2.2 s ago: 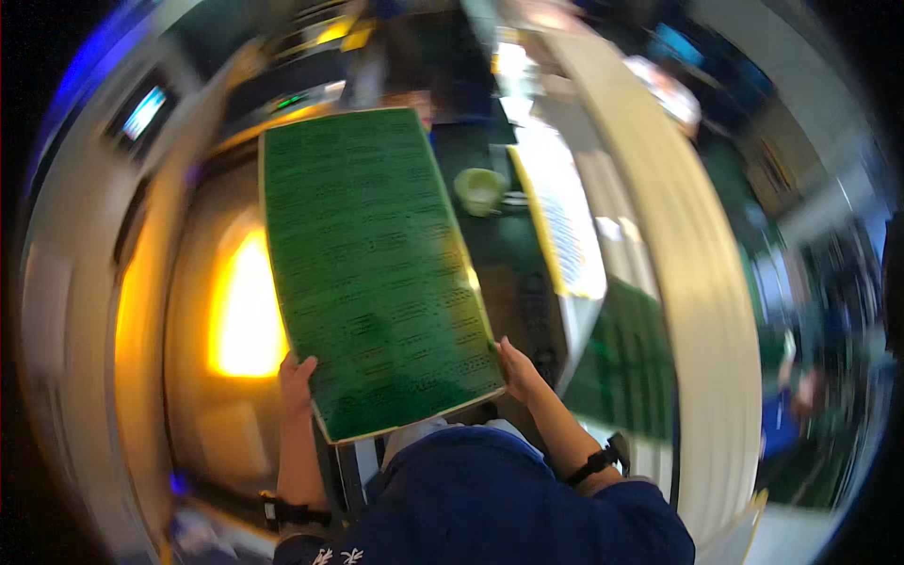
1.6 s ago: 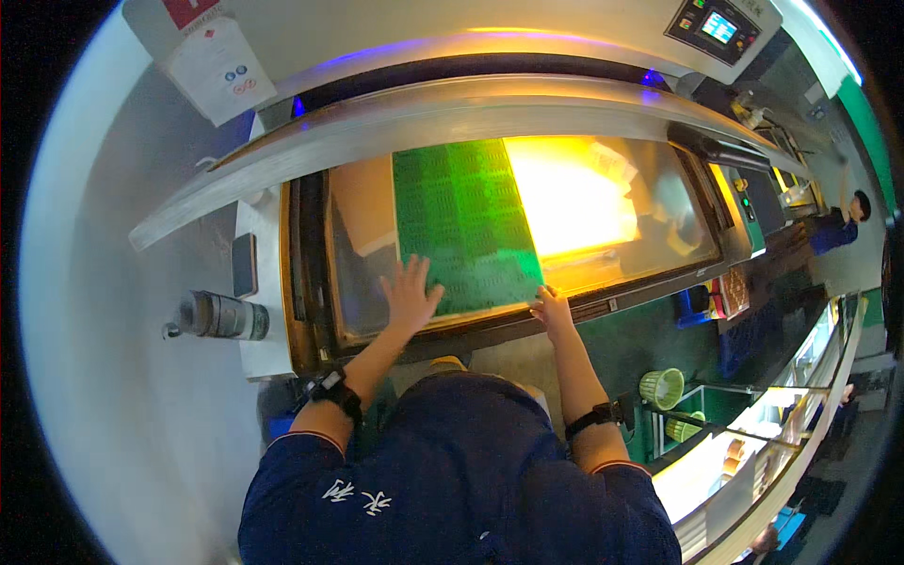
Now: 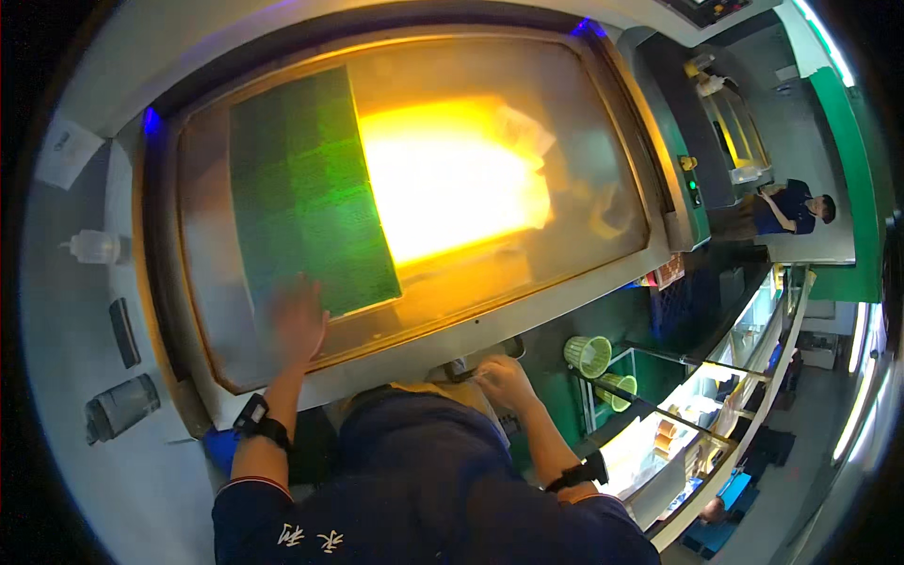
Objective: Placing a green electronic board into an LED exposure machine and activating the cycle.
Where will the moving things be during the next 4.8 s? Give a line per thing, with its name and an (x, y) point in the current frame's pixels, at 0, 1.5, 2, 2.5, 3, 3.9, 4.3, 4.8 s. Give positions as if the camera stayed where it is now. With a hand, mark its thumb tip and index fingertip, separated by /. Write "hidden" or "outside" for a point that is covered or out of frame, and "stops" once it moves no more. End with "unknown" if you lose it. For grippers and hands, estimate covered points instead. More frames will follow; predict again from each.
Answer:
yellow squeegee: hidden (528, 354) (553, 301) (350, 347) (281, 105) (366, 296) (319, 85) (345, 204)
left hand: (326, 313)/(315, 284) (344, 343)/(340, 315) (320, 345)/(308, 307) (300, 372)/(299, 332) (234, 134)/(249, 111) (304, 320)/(312, 278) (271, 112)/(285, 85) (291, 240)/(298, 210)
right hand: (477, 378)/(483, 372) (519, 402)/(518, 389) (576, 379)/(574, 365) (410, 325)/(386, 307) (348, 94)/(325, 83) (435, 268)/(405, 250) (381, 76)/(358, 63) (413, 198)/(388, 188)

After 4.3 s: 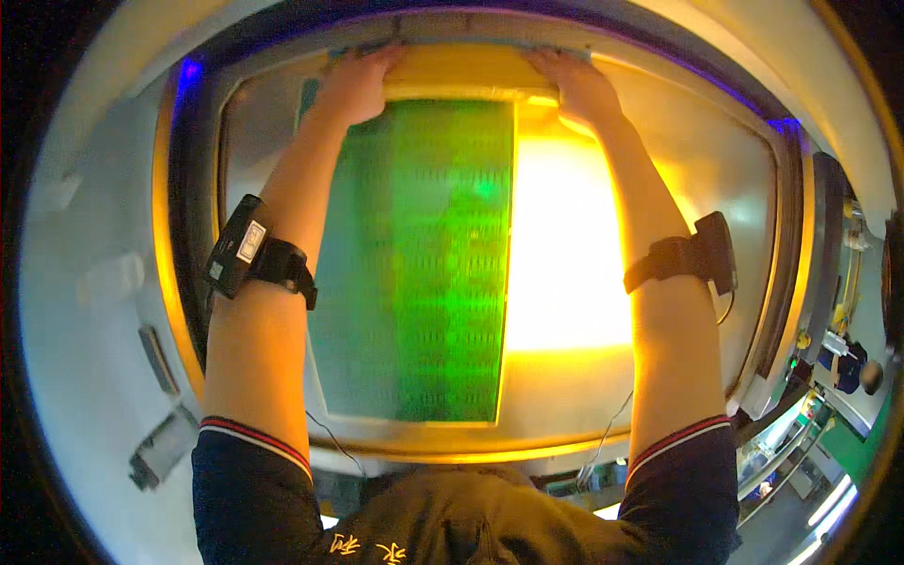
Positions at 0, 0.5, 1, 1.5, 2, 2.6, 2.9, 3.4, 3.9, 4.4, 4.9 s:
yellow squeegee: (459, 71) (461, 280) (491, 465) (530, 405) (525, 353) stops
lower exposure drawer with hinged clear lid: (501, 247) (501, 247) (501, 247) (501, 247) (501, 247) (501, 247) (501, 247) (501, 247) (501, 247) (501, 247) (542, 213)
left hand: (370, 87)/(399, 49) (378, 310)/(394, 272) (426, 487)/(443, 460) (495, 412)/(491, 397) (459, 384)/(454, 376) (480, 453)/(465, 430) (492, 447)/(449, 435) (495, 445)/(446, 433) (491, 453)/(444, 438) (456, 446)/(420, 429) (401, 429)/(419, 413)
right hand: (558, 87)/(527, 52) (549, 298)/(524, 279) (545, 469)/(533, 455) (596, 484)/(600, 467) (630, 462)/(634, 445) (765, 371)/(778, 361) (763, 363)/(787, 360) (767, 363)/(785, 358) (765, 364)/(787, 357) (672, 375)/(692, 358) (594, 397)/(609, 373)

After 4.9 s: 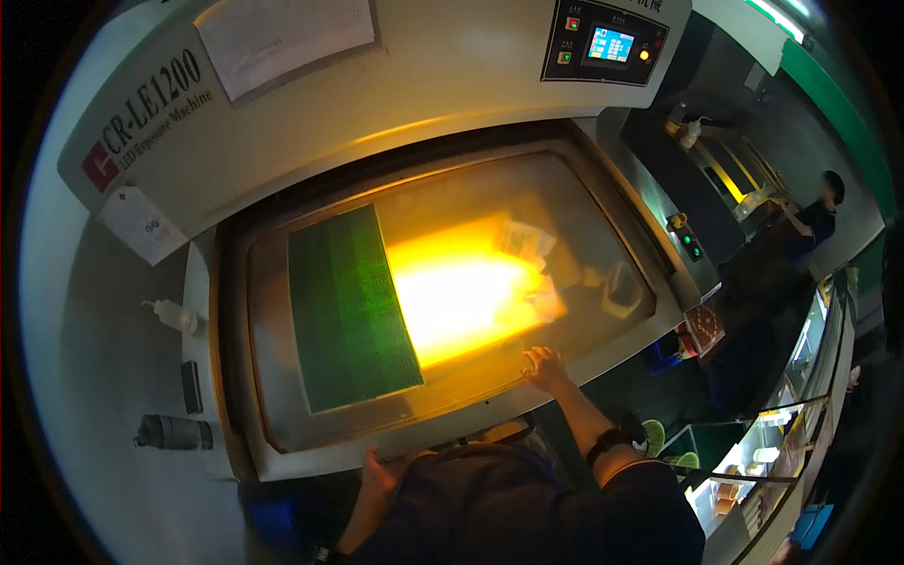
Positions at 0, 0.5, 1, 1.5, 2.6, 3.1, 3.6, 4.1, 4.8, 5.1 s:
long green striped circuit board: hidden hidden hidden hidden (299, 306) (299, 306) (346, 370) (356, 362) outside outside
lower exposure drawer with hinged clear lid: (445, 294) (452, 301) (416, 280) (421, 245) hidden hidden hidden hidden hidden hidden
upper exposure drawer with hinged clear lid: hidden hidden hidden hidden (406, 254) (378, 281) (391, 242) (441, 314) stops
left hand: (375, 444)/(393, 441) (381, 438)/(392, 433) (429, 441)/(421, 433) (460, 435)/(455, 432) (344, 484)/(339, 469) (320, 388)/(305, 376) (304, 388)/(297, 394) (324, 418)/(320, 395) outside/(491, 555) outside
right hand: (522, 373)/(526, 353) (534, 377)/(541, 353) (528, 325)/(531, 300) (487, 231)/(493, 216) (474, 399)/(495, 384) (481, 430)/(510, 414) (408, 375)/(453, 359) (498, 402)/(534, 378) outside outside

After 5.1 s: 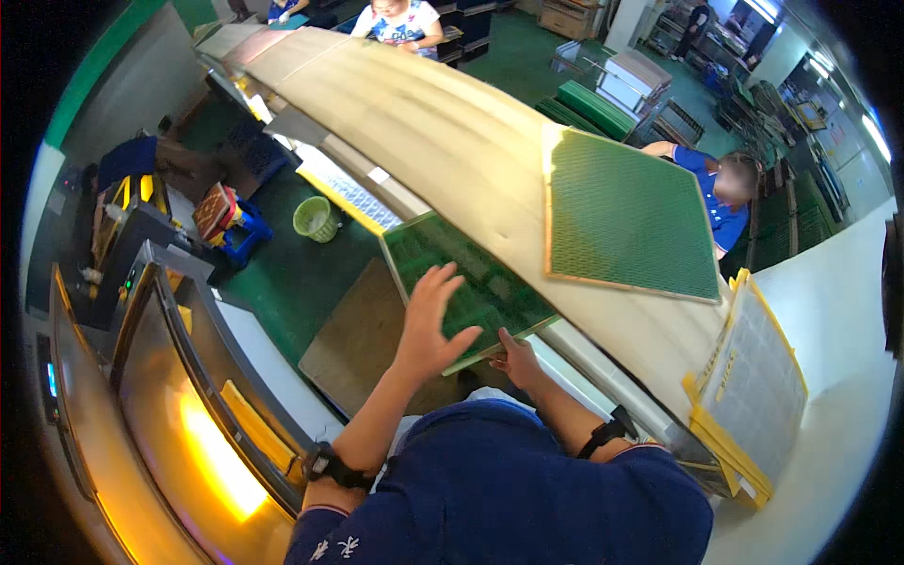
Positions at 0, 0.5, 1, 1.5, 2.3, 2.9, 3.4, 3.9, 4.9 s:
short green circuit board: (629, 215) (590, 264) (270, 343) (245, 539) stops
yellow squeegee: (257, 428) (257, 428) (257, 428) hidden hidden hidden hidden hidden (239, 413)
upper exposure drawer with hinged clear lid: (198, 445) (198, 445) (198, 445) (198, 445) (151, 546) (219, 493) (231, 480) stops
left hand: (472, 330)/(456, 282) (511, 317)/(511, 279) (277, 419)/(273, 405) (286, 551)/(288, 560) (262, 489)/(253, 503) (253, 466)/(241, 478) unknown
right hand: (504, 331)/(495, 342) (547, 375)/(536, 348) (405, 367)/(389, 347) (268, 457)/(256, 453) (133, 464)/(117, 458) (274, 397)/(261, 388) (267, 410)/(257, 407) (270, 390)/(269, 391) (216, 348)/(216, 368)

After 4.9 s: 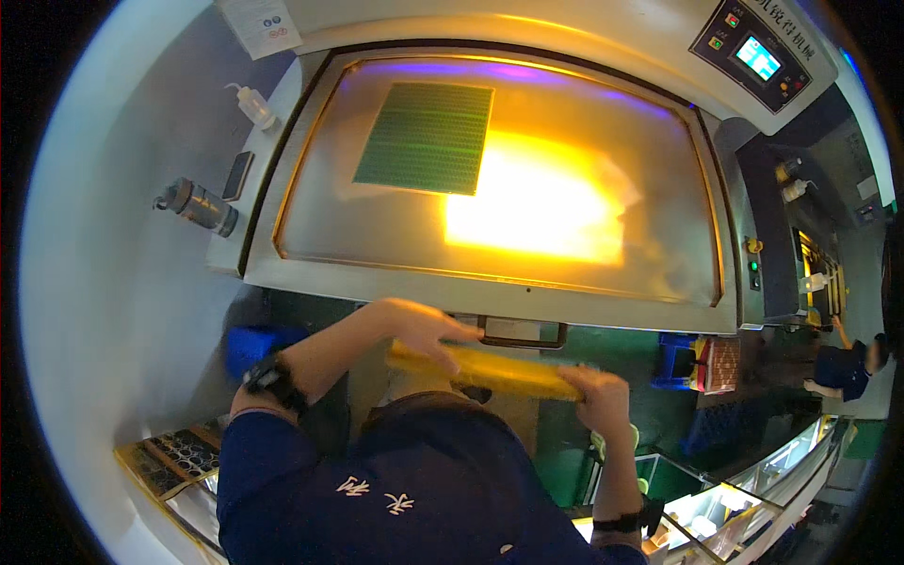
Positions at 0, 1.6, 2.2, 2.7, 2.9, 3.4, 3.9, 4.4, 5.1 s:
yellow squeegee: (487, 371) (435, 273) (467, 76) (444, 279) (456, 348) (495, 331) hidden hidden hidden
left hand: (458, 351)/(475, 314) (373, 248)/(397, 217) (415, 85)/(433, 74) (366, 292)/(390, 264) (387, 357)/(414, 334) (466, 340)/(472, 313) (469, 318)/(472, 290) (487, 282)/(483, 246) (464, 334)/(452, 309)
right hand: (576, 392)/(562, 371) (505, 251)/(488, 234) (522, 96)/(502, 81) (497, 301)/(483, 270) (534, 357)/(518, 331) (581, 421)/(588, 393) unknown

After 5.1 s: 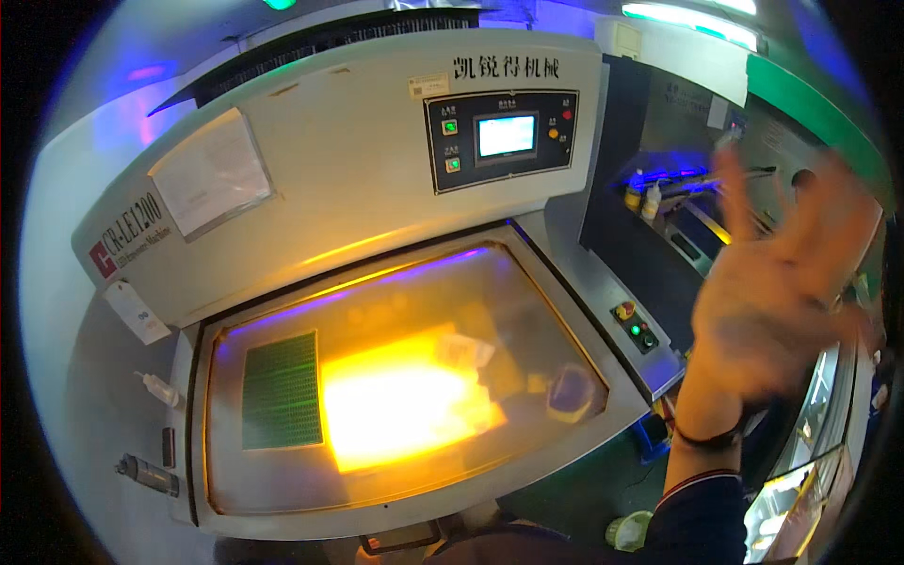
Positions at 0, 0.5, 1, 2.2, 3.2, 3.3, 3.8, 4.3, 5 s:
upper exposure drawer with hinged clear lid: (400, 384) (400, 384) (400, 384) (400, 384) (329, 402) (327, 403) (348, 366) (362, 316) (365, 346)
left hand: (391, 537)/(376, 519) (382, 559)/(351, 537) (386, 552)/(353, 543) (400, 556)/(358, 552) (318, 537)/(317, 527) (327, 543)/(316, 530) (316, 516)/(312, 508) (339, 523)/(338, 517) (264, 512)/(276, 509)
right hand: (812, 298)/(841, 198) (634, 375)/(667, 348) (637, 373)/(668, 348) (623, 367)/(635, 355) (405, 527)/(411, 500) (404, 531)/(410, 503) (388, 494)/(393, 468) (362, 397)/(362, 375) (375, 434)/(377, 411)

